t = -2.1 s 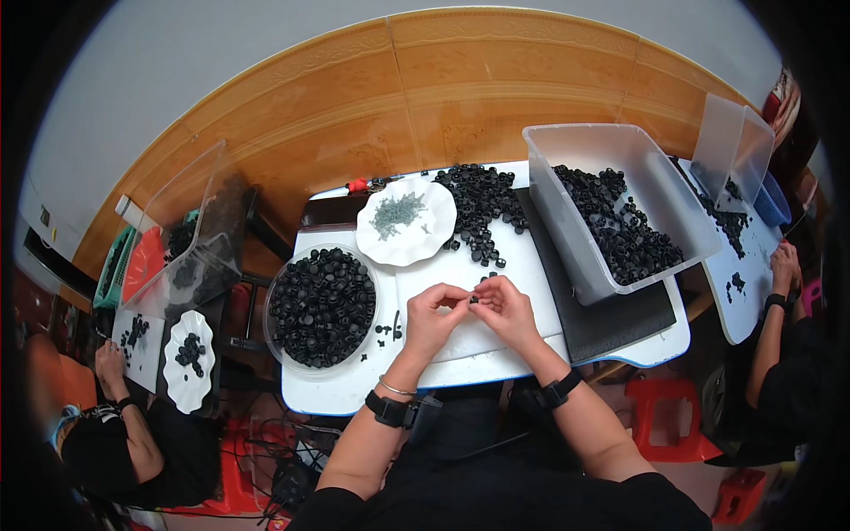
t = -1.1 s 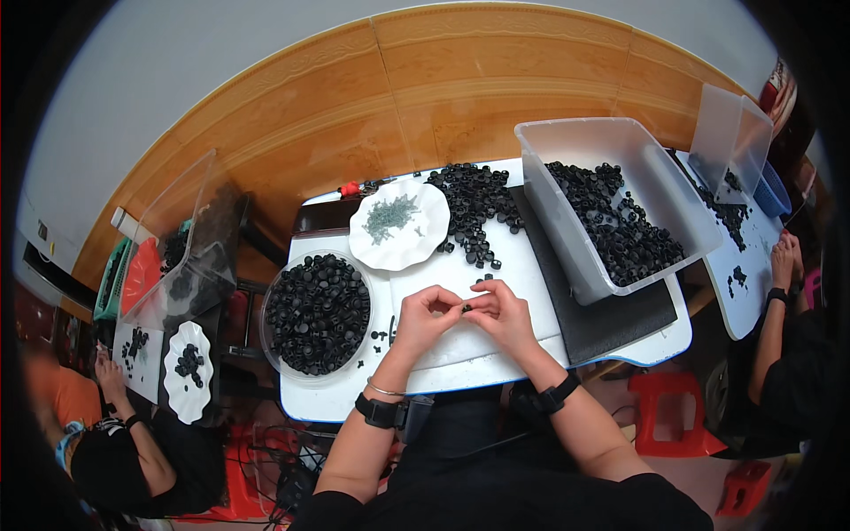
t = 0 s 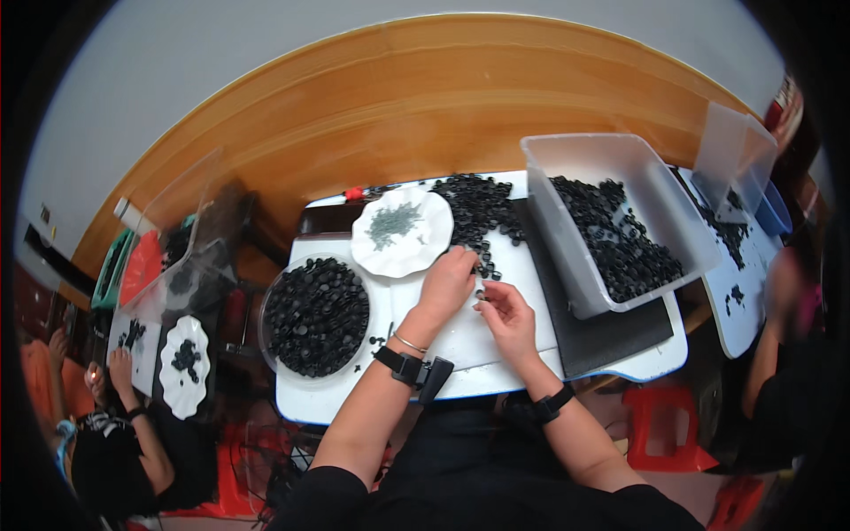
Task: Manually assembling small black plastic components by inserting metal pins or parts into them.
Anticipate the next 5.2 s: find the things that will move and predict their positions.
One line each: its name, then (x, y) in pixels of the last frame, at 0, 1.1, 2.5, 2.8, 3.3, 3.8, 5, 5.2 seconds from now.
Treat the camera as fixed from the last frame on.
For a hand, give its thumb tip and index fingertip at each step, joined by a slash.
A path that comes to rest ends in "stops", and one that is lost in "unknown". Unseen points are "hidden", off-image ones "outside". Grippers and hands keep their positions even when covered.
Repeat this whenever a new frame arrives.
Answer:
small black plastic insert: (479, 295) (487, 305) (445, 311) (445, 310) hidden hidden hidden hidden
round black plastic cap: hidden hidden (438, 305) (438, 307) (448, 322) (450, 346) (455, 365) (455, 362)
left hand: (470, 274)/(475, 264) (442, 292)/(445, 284) (429, 306)/(437, 293) (431, 307)/(439, 296) (439, 323)/(447, 309) (441, 348)/(449, 333) (440, 364)/(453, 314) (439, 363)/(452, 312)
right hand: (482, 304)/(483, 287) (491, 297)/(489, 283) (447, 314)/(449, 304) (447, 316)/(450, 306) (455, 328)/(458, 317) (456, 357)/(461, 343) (454, 375)/(449, 359) (452, 373)/(448, 355)

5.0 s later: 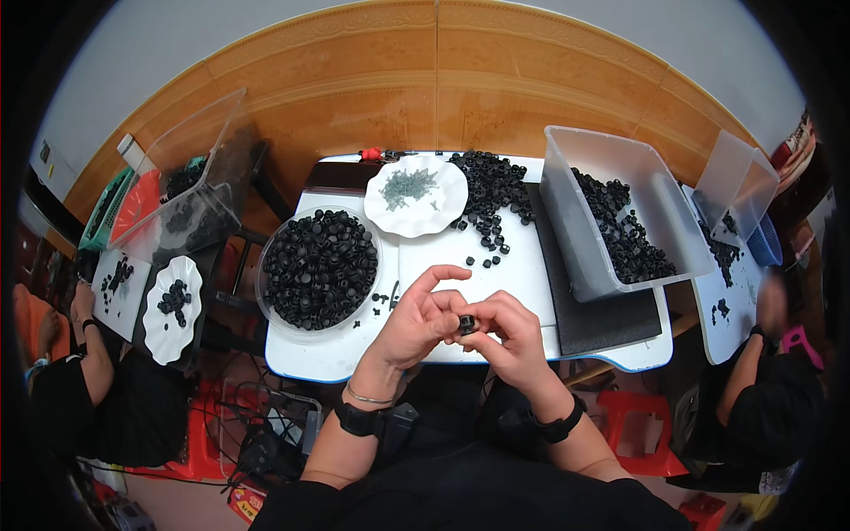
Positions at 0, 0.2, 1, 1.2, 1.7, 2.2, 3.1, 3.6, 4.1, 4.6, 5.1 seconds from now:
round black plastic cap: (466, 324) (467, 320) (479, 307) (486, 308) (484, 295) (481, 299) (479, 304) (441, 316) hidden hidden hidden
left hand: (456, 318)/(468, 274) (456, 316)/(467, 272) (483, 321)/(490, 289) (480, 321)/(490, 293) (477, 307)/(486, 284) (474, 312)/(480, 286) (471, 315)/(478, 290) (432, 322)/(440, 302) (280, 300)/(273, 290) (408, 215)/(411, 208) (425, 208)/(428, 208)
right hand: (463, 334)/(460, 317) (462, 331)/(461, 313) (481, 310)/(474, 302) (488, 305)/(470, 303) (499, 286)/(472, 297) (497, 287)/(472, 303) (490, 289)/(470, 306) (465, 300)/(427, 316) (501, 276)/(493, 272) (503, 286)/(500, 281) (500, 287)/(496, 283)

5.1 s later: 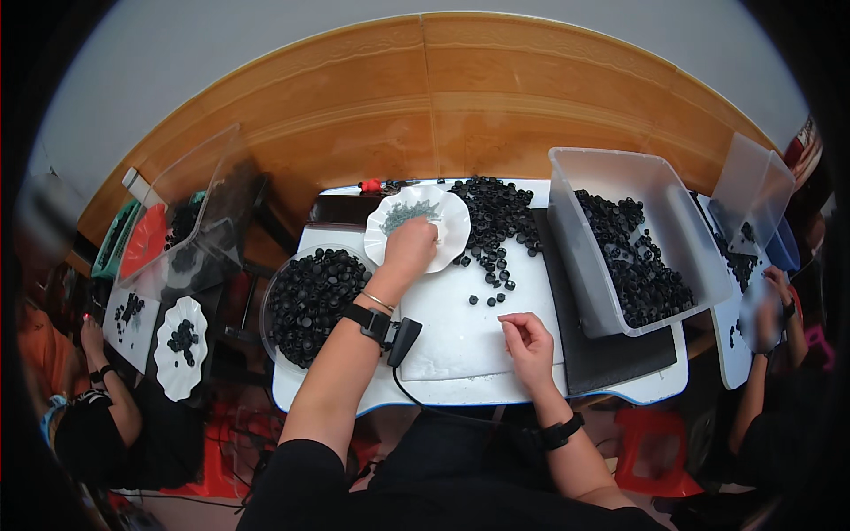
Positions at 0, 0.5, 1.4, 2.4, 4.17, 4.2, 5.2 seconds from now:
left hand: (428, 241)/(431, 240) (418, 241)/(418, 238) (459, 307)/(463, 301) (464, 320)/(469, 313) (473, 321)/(476, 318) (471, 321)/(473, 318) (484, 327)/(485, 321)
right hand: (506, 324)/(502, 320) (503, 326)/(499, 322) (500, 319)/(498, 313) (477, 321)/(481, 307) (493, 320)/(493, 312) (491, 320)/(492, 311) (495, 324)/(496, 317)

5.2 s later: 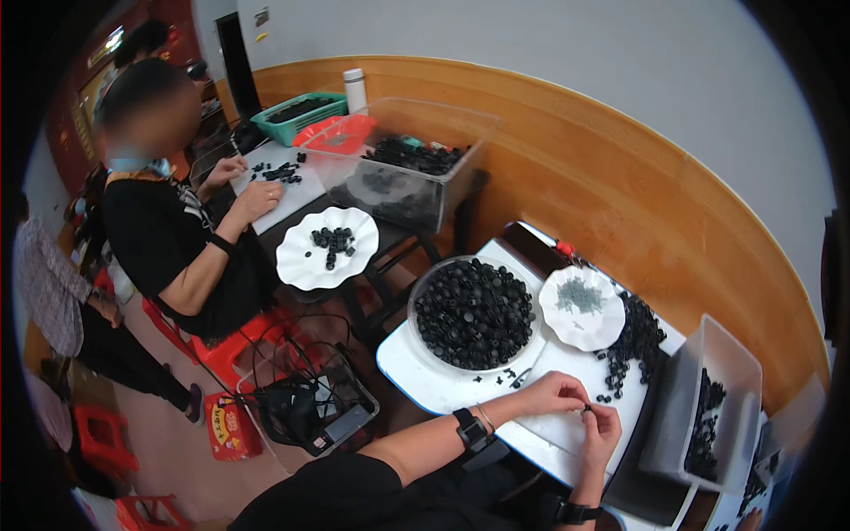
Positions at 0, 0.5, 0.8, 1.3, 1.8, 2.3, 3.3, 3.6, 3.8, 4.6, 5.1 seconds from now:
small black plastic insert: (587, 408) (588, 400) (585, 398) (591, 399) (593, 399) (592, 413) (578, 429) hidden hidden hidden hidden
round black plastic cap: hidden hidden hidden hidden (581, 386) (576, 405) (576, 422) (579, 426) (579, 427) (575, 428) (572, 431)
left hand: (579, 408)/(583, 405) (576, 352)/(582, 340) (594, 334)/(599, 328) (591, 354)/(593, 356) (577, 393)/(585, 376) (569, 407)/(581, 395) (570, 419)/(579, 410) (571, 423)/(580, 416) (573, 424)/(581, 418) (569, 425)/(577, 419) (569, 427)/(565, 421)
right hand: (585, 412)/(590, 407) (585, 407)/(591, 398) (585, 405)/(589, 397) (592, 405)/(593, 396) (592, 405)/(595, 396) (589, 419)/(597, 413) (574, 434)/(586, 426) (575, 437)/(587, 432) (574, 439)/(587, 436) (572, 436)/(586, 435) (564, 442)/(580, 418)

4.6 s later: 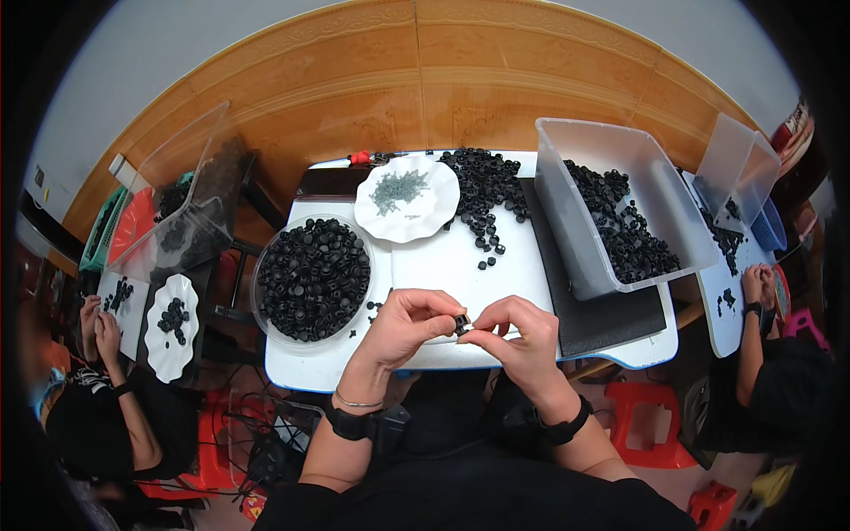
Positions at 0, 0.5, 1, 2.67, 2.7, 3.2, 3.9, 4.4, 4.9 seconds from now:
round black plastic cap: (461, 324) (459, 329) (457, 326) (463, 303) (462, 303) (458, 315) (455, 322) (450, 323) hidden
left hand: (452, 326)/(458, 314) (451, 328)/(446, 324) (447, 324)/(442, 323) (457, 315)/(456, 295) (456, 315)/(455, 295) (457, 325)/(459, 302) (453, 332)/(461, 307) (445, 333)/(453, 309) (339, 298)/(331, 282)
right hand: (465, 333)/(479, 323) (458, 345)/(457, 312) (456, 337)/(461, 314) (477, 290)/(453, 312) (477, 289)/(453, 311) (471, 302)/(440, 314) (460, 314)/(440, 321) (460, 318)/(441, 325) (471, 299)/(461, 292)

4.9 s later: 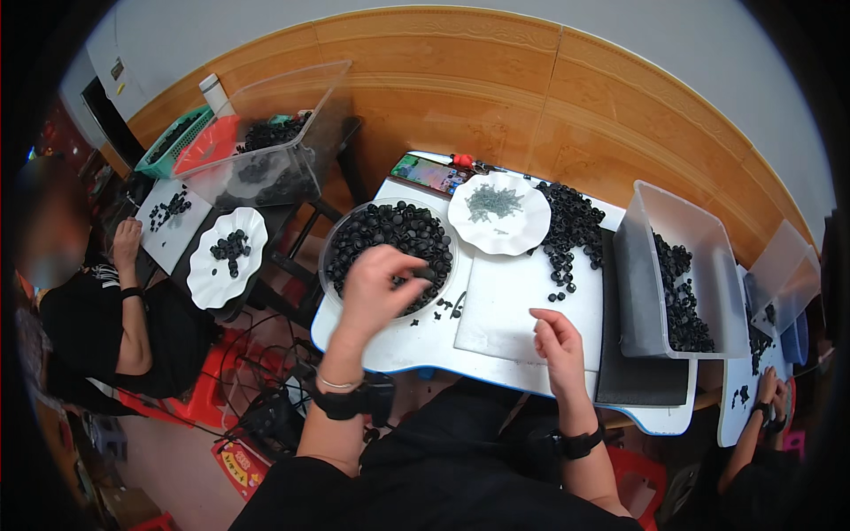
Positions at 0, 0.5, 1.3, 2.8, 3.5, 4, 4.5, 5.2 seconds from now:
small black plastic insert: hidden hidden hidden (536, 316) (540, 323) (540, 320) (542, 322) (562, 320)
left hand: (421, 284)/(419, 267) (340, 291)/(333, 279) (491, 226)/(493, 227) (534, 307)/(534, 300) (529, 320)/(530, 315) (528, 319)/(531, 316) (533, 323)/(539, 317) (560, 290)/(572, 290)
right hand: (538, 324)/(530, 315) (551, 323)/(546, 318) (545, 334)/(542, 329) (542, 322)/(544, 317) (540, 329)/(552, 312) (541, 327)/(552, 310) (540, 328)/(550, 314) (561, 328)/(567, 313)

